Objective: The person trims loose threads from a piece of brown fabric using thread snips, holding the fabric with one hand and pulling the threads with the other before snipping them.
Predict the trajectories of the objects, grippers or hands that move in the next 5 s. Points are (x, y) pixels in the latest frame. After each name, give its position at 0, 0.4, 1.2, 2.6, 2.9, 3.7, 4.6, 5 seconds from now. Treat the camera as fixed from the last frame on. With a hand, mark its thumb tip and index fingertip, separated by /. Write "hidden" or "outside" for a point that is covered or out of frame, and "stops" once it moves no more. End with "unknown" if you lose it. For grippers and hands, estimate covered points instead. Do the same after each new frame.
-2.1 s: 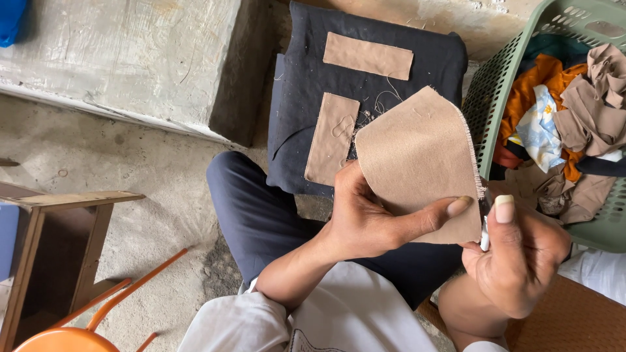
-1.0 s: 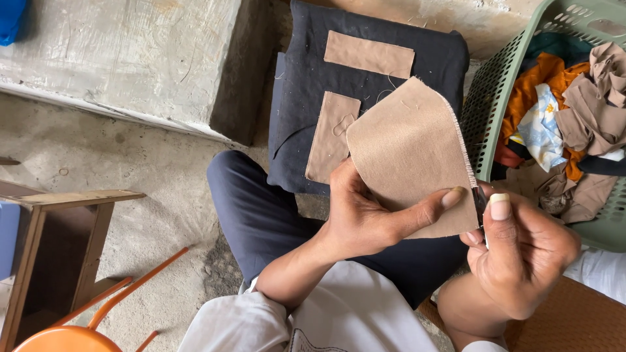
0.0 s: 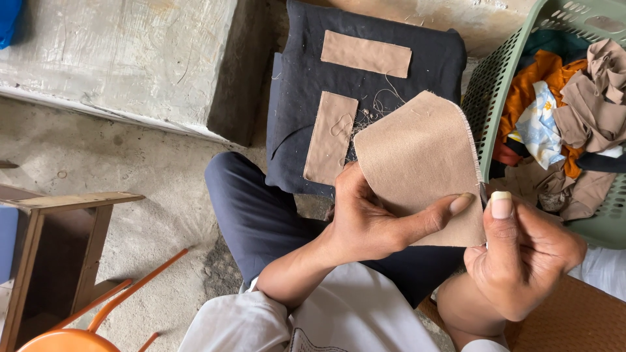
metal thread snips: (485, 213) (484, 215) (487, 220) (491, 222) (489, 222) (488, 222) (489, 222) (501, 209)
left hand: (449, 212)/(432, 163) (450, 212)/(430, 165) (454, 213)/(436, 166) (457, 217)/(440, 167) (457, 217)/(440, 167) (454, 215)/(435, 170) (456, 217)/(442, 173) (455, 211)/(437, 167)
right hand: (501, 205)/(482, 222) (500, 204)/(487, 245) (502, 207)/(483, 229) (507, 214)/(495, 214) (508, 214)/(493, 216) (507, 214)/(489, 221) (501, 208)/(490, 254) (482, 219)/(491, 200)

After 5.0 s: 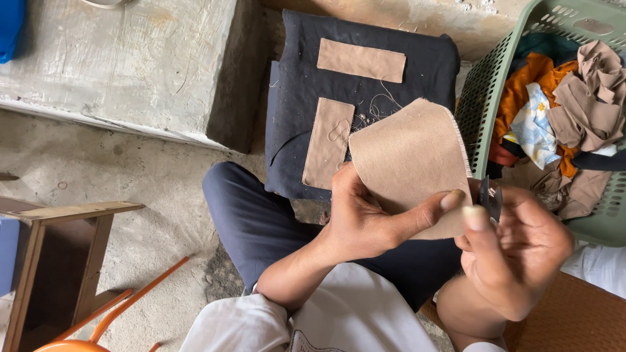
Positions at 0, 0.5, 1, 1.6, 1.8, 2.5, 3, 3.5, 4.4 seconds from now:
curved brown fabric piece: (413, 167) (405, 157) (415, 162) (415, 164) (416, 165) (417, 165) (419, 167) (410, 165) (416, 152)
metal thread snips: (491, 205) (482, 217) (475, 220) (475, 218) (476, 218) (475, 218) (475, 219) (482, 212) (473, 216)
left hand: (444, 208)/(425, 165) (432, 201)/(410, 159) (441, 209)/(422, 168) (442, 210)/(424, 169) (444, 210)/(426, 172) (444, 212)/(426, 168) (445, 213)/(426, 170) (438, 201)/(421, 162) (442, 205)/(424, 161)
right hand: (473, 216)/(481, 197) (491, 234)/(513, 214) (489, 212)/(473, 233) (488, 211)/(469, 216) (488, 208)/(470, 231) (487, 211)/(479, 201) (487, 207)/(469, 222) (461, 212)/(469, 211) (493, 205)/(472, 233)

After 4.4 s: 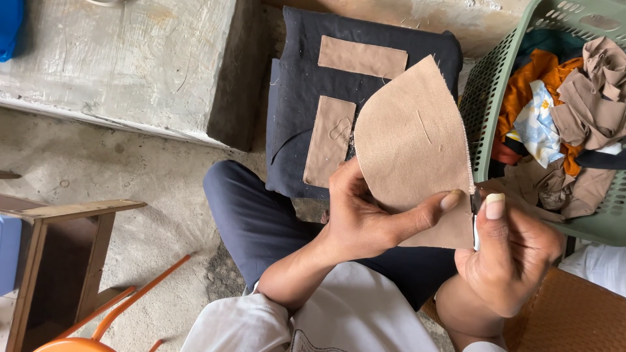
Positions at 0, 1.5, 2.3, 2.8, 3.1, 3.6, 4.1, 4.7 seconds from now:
right hand: (495, 206)/(474, 234) (493, 206)/(475, 243) (490, 202)/(473, 237) (490, 205)/(475, 242) (493, 203)/(473, 235) (491, 207)/(477, 205) (489, 205)/(471, 233) (498, 218)/(502, 213)

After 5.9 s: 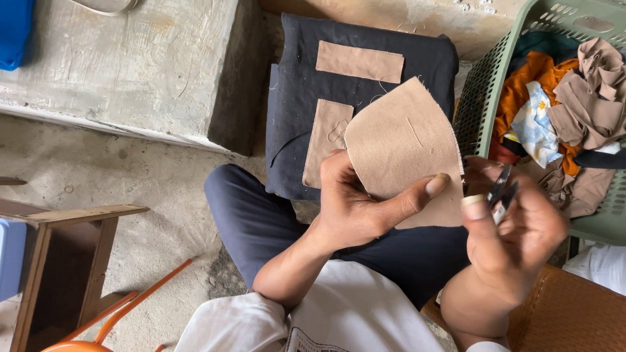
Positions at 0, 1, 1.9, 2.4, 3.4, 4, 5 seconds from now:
curved brown fabric piece: (407, 156) (390, 142) (394, 132) (413, 156) (407, 175) (403, 172) (408, 182)
metal thread snips: (502, 196) (515, 205) (468, 199) (486, 195) (520, 181) (491, 182) (490, 177)
left hand: (429, 191)/(414, 165) (409, 173)/(395, 151) (419, 194)/(405, 161) (420, 202)/(405, 193) (409, 165)/(406, 177) (406, 162)/(403, 178) (409, 164)/(413, 157)
right hand: (471, 203)/(479, 179) (465, 192)/(465, 187) (481, 201)/(460, 184) (444, 187)/(458, 183) (475, 164)/(474, 164) (456, 178)/(460, 169) (459, 173)/(460, 168)

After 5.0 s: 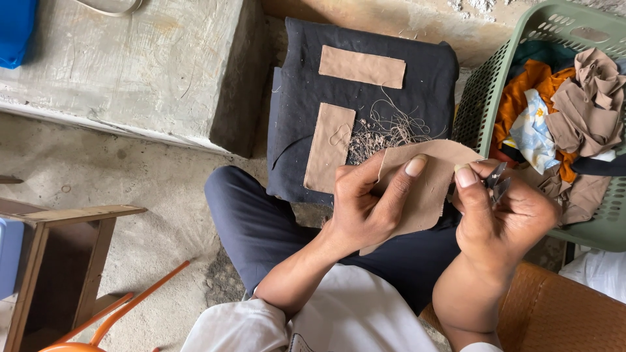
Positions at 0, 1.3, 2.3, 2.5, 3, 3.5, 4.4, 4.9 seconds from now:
curved brown fabric piece: (416, 186) (406, 176) (403, 164) (406, 164) (408, 166) (400, 163) (406, 166) (409, 172)
metal thread snips: (496, 183) (480, 178) (493, 163) (487, 174) (490, 179) (490, 176) (487, 182) (491, 177)
left hand: (417, 168)/(421, 161) (406, 157)/(405, 169) (423, 168)/(405, 184) (424, 170)/(409, 184) (427, 171)/(410, 187) (419, 166)/(402, 187) (425, 169)/(397, 190) (422, 170)/(406, 180)
right hand: (465, 178)/(466, 173) (454, 175)/(455, 169) (468, 161)/(462, 161) (464, 177)/(459, 172) (461, 176)/(463, 172) (469, 176)/(463, 166) (455, 171)/(454, 172) (459, 169)/(459, 164)

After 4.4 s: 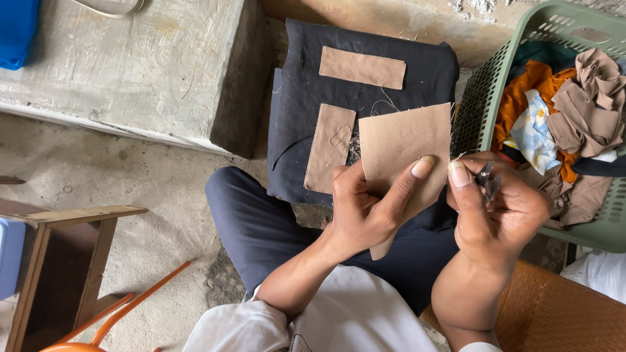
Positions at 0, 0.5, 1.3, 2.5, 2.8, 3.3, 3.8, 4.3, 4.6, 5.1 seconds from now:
curved brown fabric piece: (405, 167) (408, 173) (361, 149) (374, 153) (388, 156) (402, 162) (373, 156) (397, 162) (410, 168) (401, 160)
metal thread snips: (486, 183) (490, 178) hidden (614, 176) (543, 161) (527, 162) (519, 161) (511, 160) (497, 160) (518, 156)
left hand: (424, 170)/(397, 191) (421, 171)/(405, 181) (379, 146)/(370, 166) (393, 153)/(380, 177) (408, 155)/(392, 182) (419, 163)/(404, 183) (392, 150)/(370, 180) (413, 164)/(385, 193) (425, 171)/(401, 189) (418, 165)/(400, 181)
right hand: (454, 172)/(453, 172) (459, 170)/(458, 165) (609, 139)/(600, 132) (624, 135)/(599, 133) (496, 158)/(497, 143) (488, 139)/(476, 155) outside/(607, 128) (466, 151)/(464, 140) (455, 145)/(453, 153) (487, 132)/(469, 153)

